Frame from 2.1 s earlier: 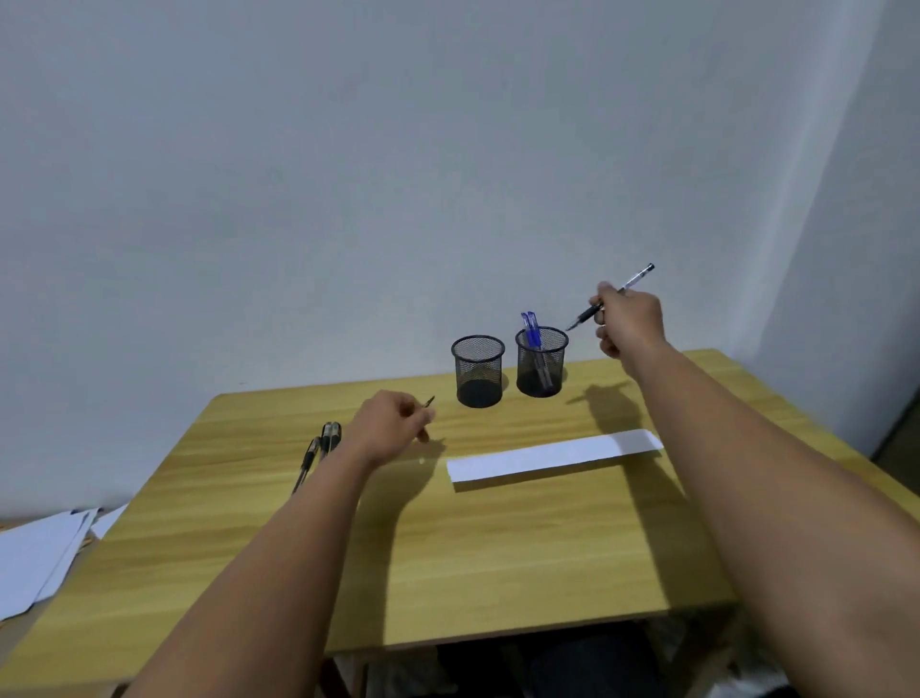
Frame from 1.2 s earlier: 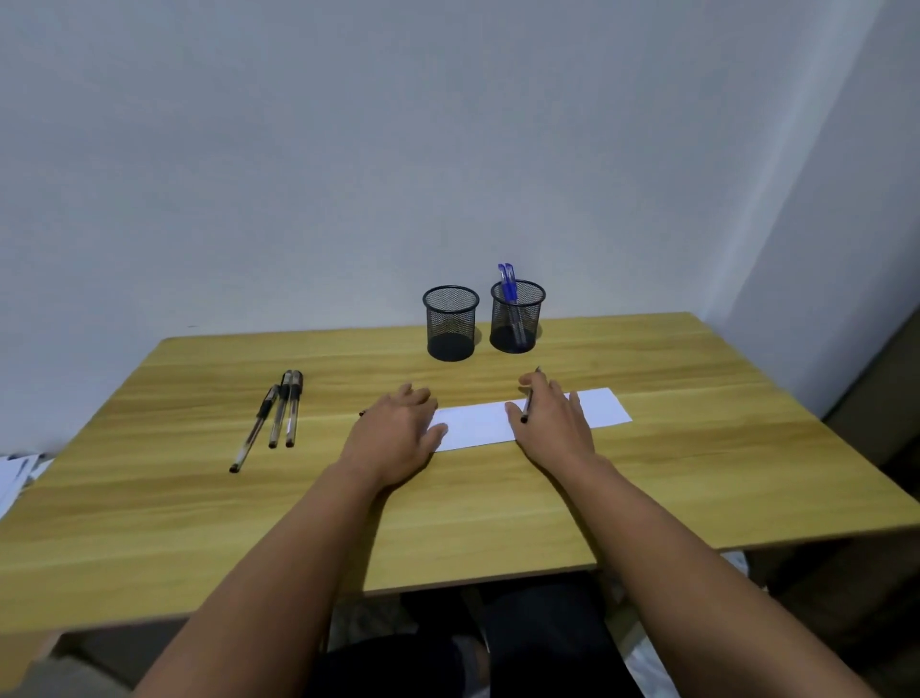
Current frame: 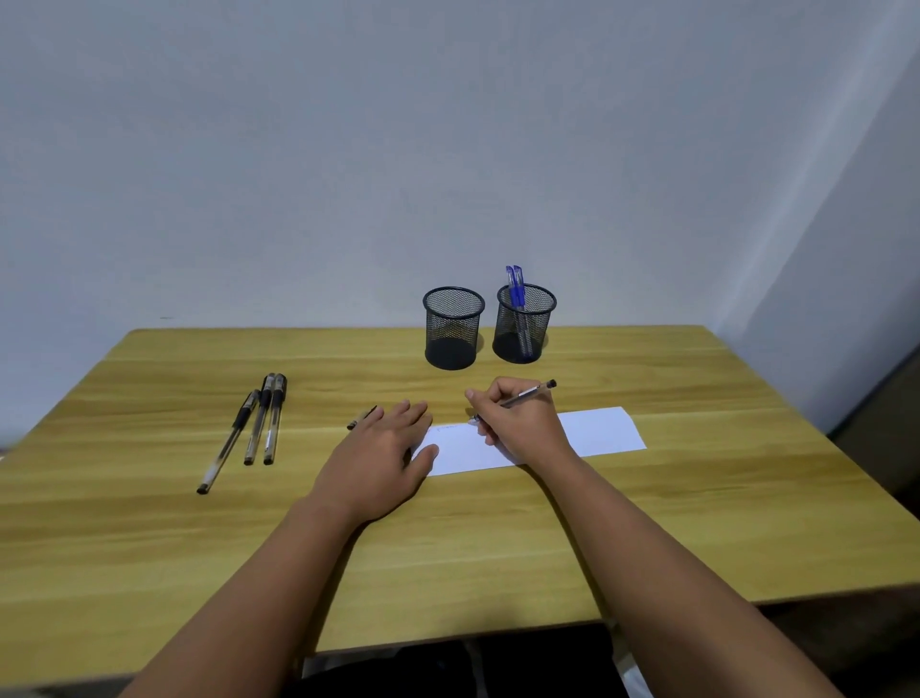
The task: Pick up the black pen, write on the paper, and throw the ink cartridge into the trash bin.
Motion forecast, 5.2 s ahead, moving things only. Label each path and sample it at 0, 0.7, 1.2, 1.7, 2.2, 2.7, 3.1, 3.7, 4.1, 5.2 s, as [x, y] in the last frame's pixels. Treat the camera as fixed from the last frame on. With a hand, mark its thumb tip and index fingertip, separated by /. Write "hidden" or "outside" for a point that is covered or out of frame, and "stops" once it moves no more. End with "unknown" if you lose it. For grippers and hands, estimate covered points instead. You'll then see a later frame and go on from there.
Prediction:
black gel pen: [513, 400] [509, 402] [514, 399] [512, 403] [509, 403] [511, 400] [513, 398] [514, 397] [519, 397] [528, 380]
left hand: [431, 444]/[431, 408] [427, 442]/[431, 411] [428, 442]/[431, 411] [426, 442]/[431, 410] [427, 441]/[431, 408] [426, 444]/[430, 411] [426, 444]/[429, 413] [427, 444]/[430, 412] [427, 446]/[430, 412] [374, 411]/[370, 394]
right hand: [470, 393]/[481, 419] [467, 398]/[478, 422] [468, 385]/[475, 412] [464, 400]/[477, 423] [466, 402]/[480, 425] [474, 396]/[485, 422] [479, 394]/[491, 422] [486, 396]/[495, 422] [491, 394]/[505, 419] [487, 364]/[492, 396]

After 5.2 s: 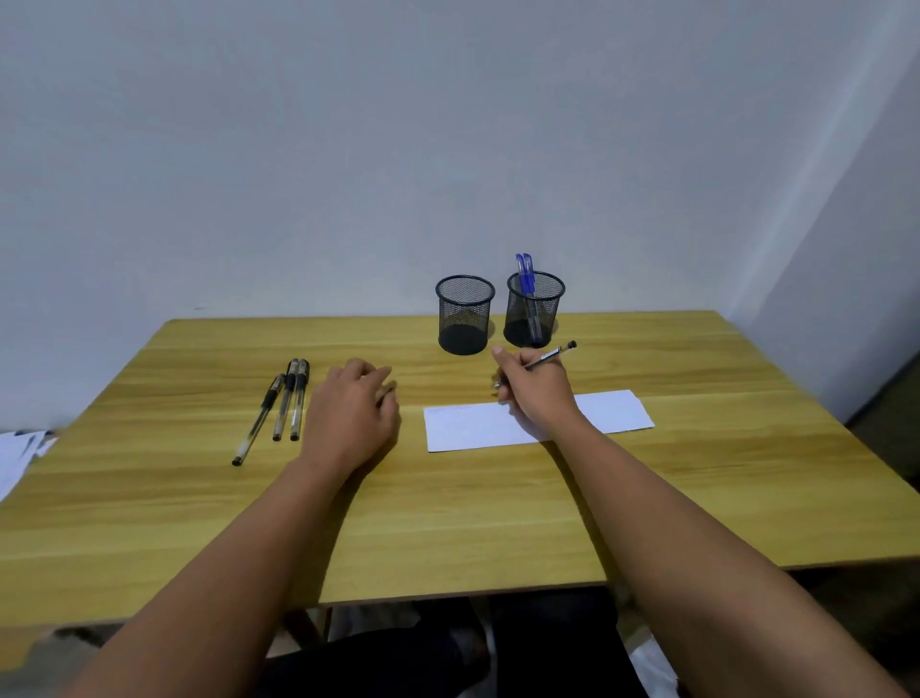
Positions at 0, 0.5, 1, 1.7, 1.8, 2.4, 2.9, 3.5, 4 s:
black gel pen: [536, 363] [497, 352] [498, 351] [506, 351] [506, 353] [491, 374] [574, 387] outside outside
clear pen cap with black clip: [382, 389] [383, 376] [420, 361] [426, 354] [427, 354] [437, 356] [565, 331] outside hidden
left hand: [391, 392]/[386, 376] [383, 374]/[390, 373] [411, 356]/[426, 357] [408, 351]/[429, 348] [407, 351]/[428, 347] [419, 349]/[426, 343] [570, 347]/[567, 302] [862, 503]/[829, 477] [883, 482]/[848, 456]
right hand: [496, 347]/[502, 378] [482, 342]/[479, 351] [481, 342]/[480, 352] [482, 342]/[497, 352] [483, 341]/[500, 353] [493, 373]/[482, 371] [570, 398]/[565, 394] outside outside

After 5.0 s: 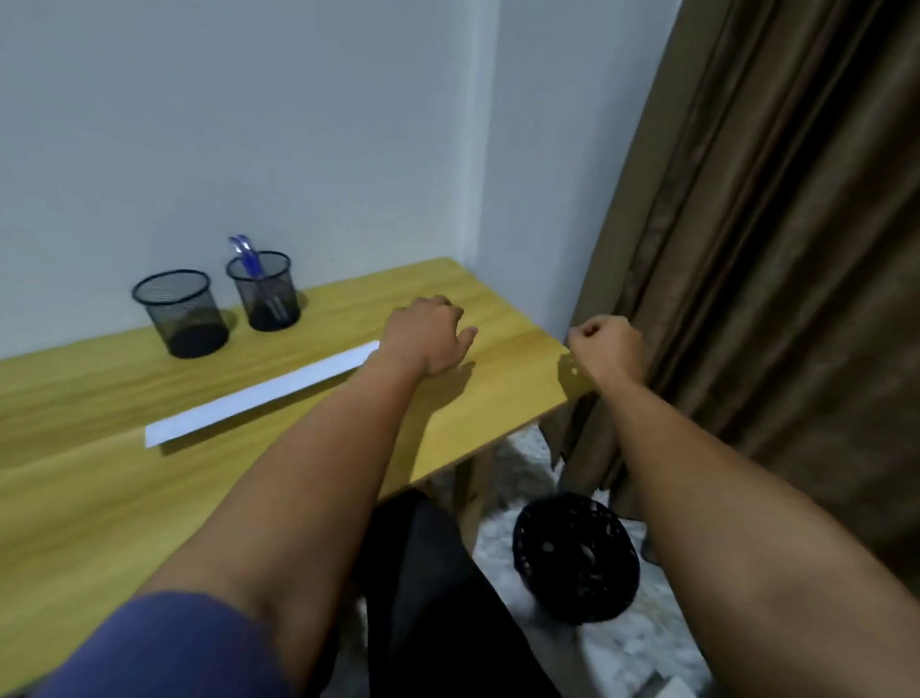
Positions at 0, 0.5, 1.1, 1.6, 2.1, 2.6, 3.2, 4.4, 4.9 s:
black gel pen: hidden hidden outside [63, 358] [210, 279] [329, 257] [283, 381] [279, 351] [270, 359]
clear pen cap with black clip: hidden hidden outside outside [147, 314] [135, 351] [73, 410] stops
left hand: [473, 328]/[456, 318] [21, 374]/[21, 355] outside outside/[1, 402] [169, 310]/[185, 351] [156, 348]/[155, 380] [174, 416]/[179, 395] [186, 434]/[183, 405] [187, 435]/[182, 408]
right hand: [576, 334]/[574, 346] [183, 321]/[188, 336] outside [72, 345]/[82, 353] [205, 266]/[194, 294] [312, 243]/[311, 262] [270, 389]/[264, 371] [239, 359]/[260, 379] [231, 370]/[253, 388]

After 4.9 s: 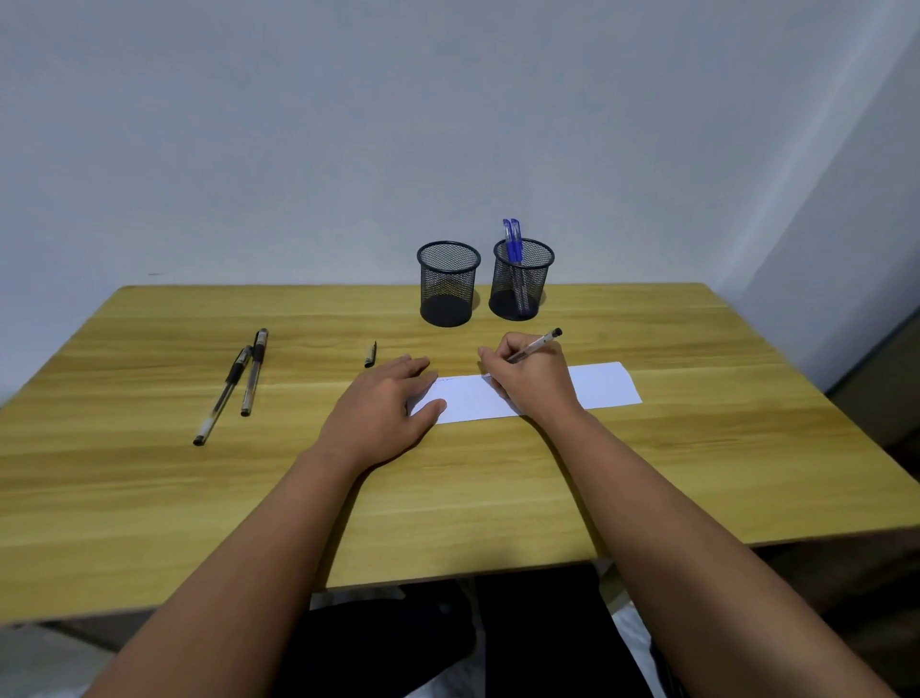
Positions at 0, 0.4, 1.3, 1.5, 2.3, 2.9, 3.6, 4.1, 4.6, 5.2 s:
black gel pen: [522, 353] [526, 350] [526, 351] [528, 348] [529, 348] [554, 340] [539, 301] [483, 330] [477, 331] [499, 337]
clear pen cap with black clip: [371, 355] [371, 355] [371, 355] [371, 355] [371, 355] [371, 355] [370, 352] [394, 349] [420, 338] [460, 311]
left hand: [437, 404]/[432, 374] [438, 403]/[434, 373] [439, 403]/[434, 373] [437, 404]/[434, 372] [438, 405]/[434, 373] [437, 404]/[434, 373] [389, 350]/[378, 336] [391, 351]/[395, 348] [406, 338]/[416, 337] [443, 299]/[454, 293]
right hand: [483, 352]/[499, 376] [488, 347]/[501, 374] [493, 350]/[509, 375] [498, 349]/[514, 374] [507, 351]/[521, 373] [522, 346]/[539, 365] [501, 278]/[500, 306] [481, 329]/[480, 333] [478, 327]/[478, 331] [483, 333]/[481, 342]

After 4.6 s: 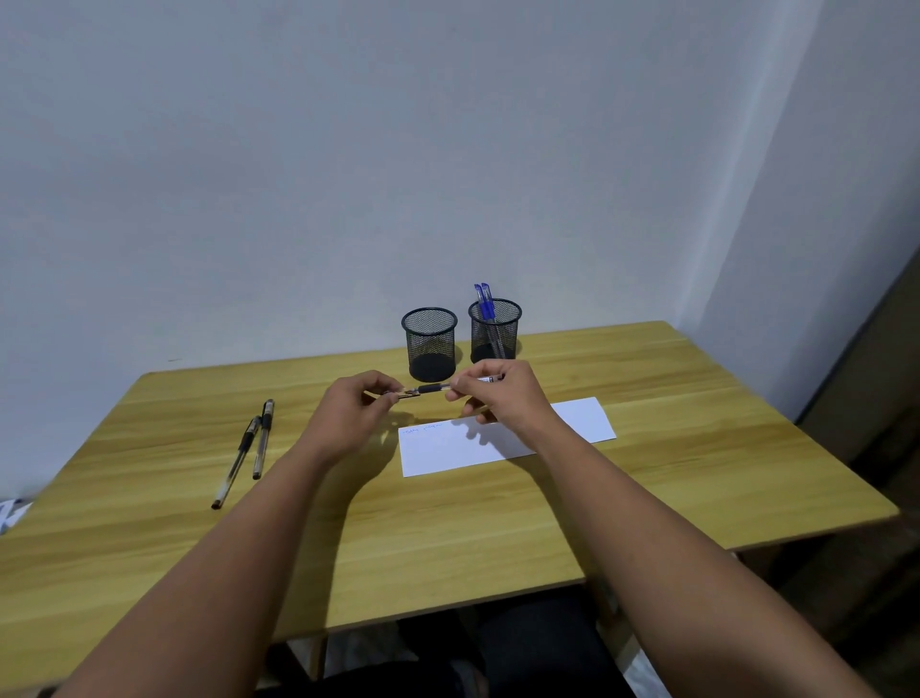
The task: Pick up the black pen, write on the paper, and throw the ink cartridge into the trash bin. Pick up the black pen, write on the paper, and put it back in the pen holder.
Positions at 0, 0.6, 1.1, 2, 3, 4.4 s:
black gel pen: [454, 384] [474, 388] [552, 369] outside hidden hidden
clear pen cap with black clip: [404, 394] [434, 368] [519, 335] hidden hidden hidden
left hand: [394, 395]/[403, 394] [422, 359]/[432, 353] [517, 334]/[516, 317] [849, 477]/[811, 451] [843, 488]/[794, 483] [240, 432]/[240, 429]
right hand: [455, 380]/[454, 384] [460, 385]/[458, 393] [548, 369]/[552, 383] outside outside [257, 443]/[278, 440]

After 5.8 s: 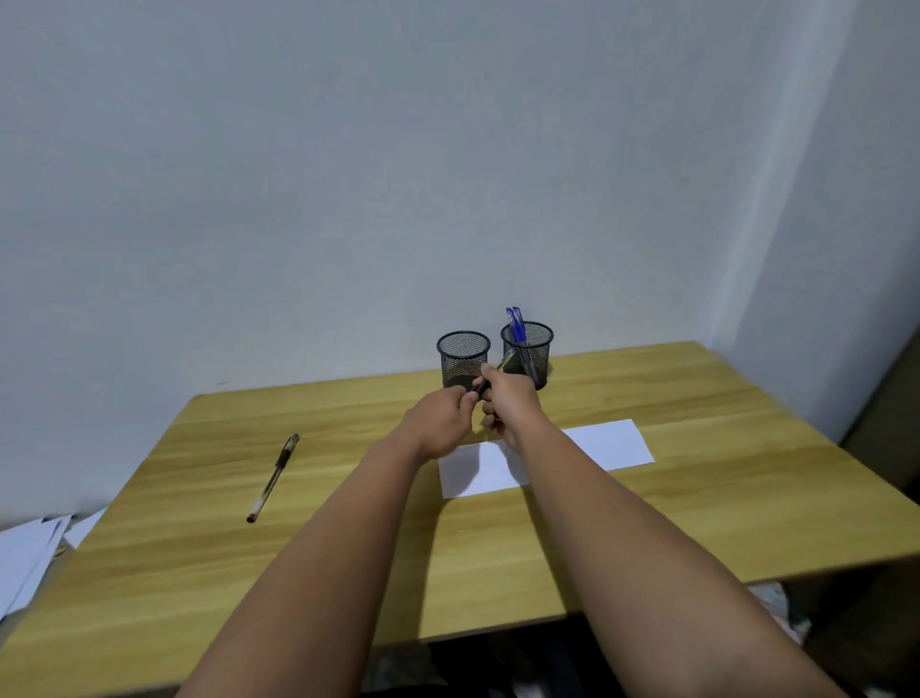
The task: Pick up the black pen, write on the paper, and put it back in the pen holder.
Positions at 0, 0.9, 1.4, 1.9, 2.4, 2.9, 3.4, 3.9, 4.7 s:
black gel pen: [497, 371] [570, 396] [559, 405] [564, 411] [562, 412] [560, 413] [559, 413] [571, 408] [561, 412]
clear pen cap with black clip: [476, 391] [419, 426] [389, 444] stops
left hand: [471, 392]/[465, 421] [439, 440]/[429, 427] [466, 459]/[474, 436] [466, 461]/[469, 439] stops
right hand: [485, 370]/[477, 388] [543, 390]/[545, 399] [530, 405]/[532, 413] [528, 403]/[539, 427] [530, 411]/[546, 432] [527, 414]/[543, 434] [530, 416]/[544, 437] [536, 396]/[545, 426] [534, 418]/[546, 436]

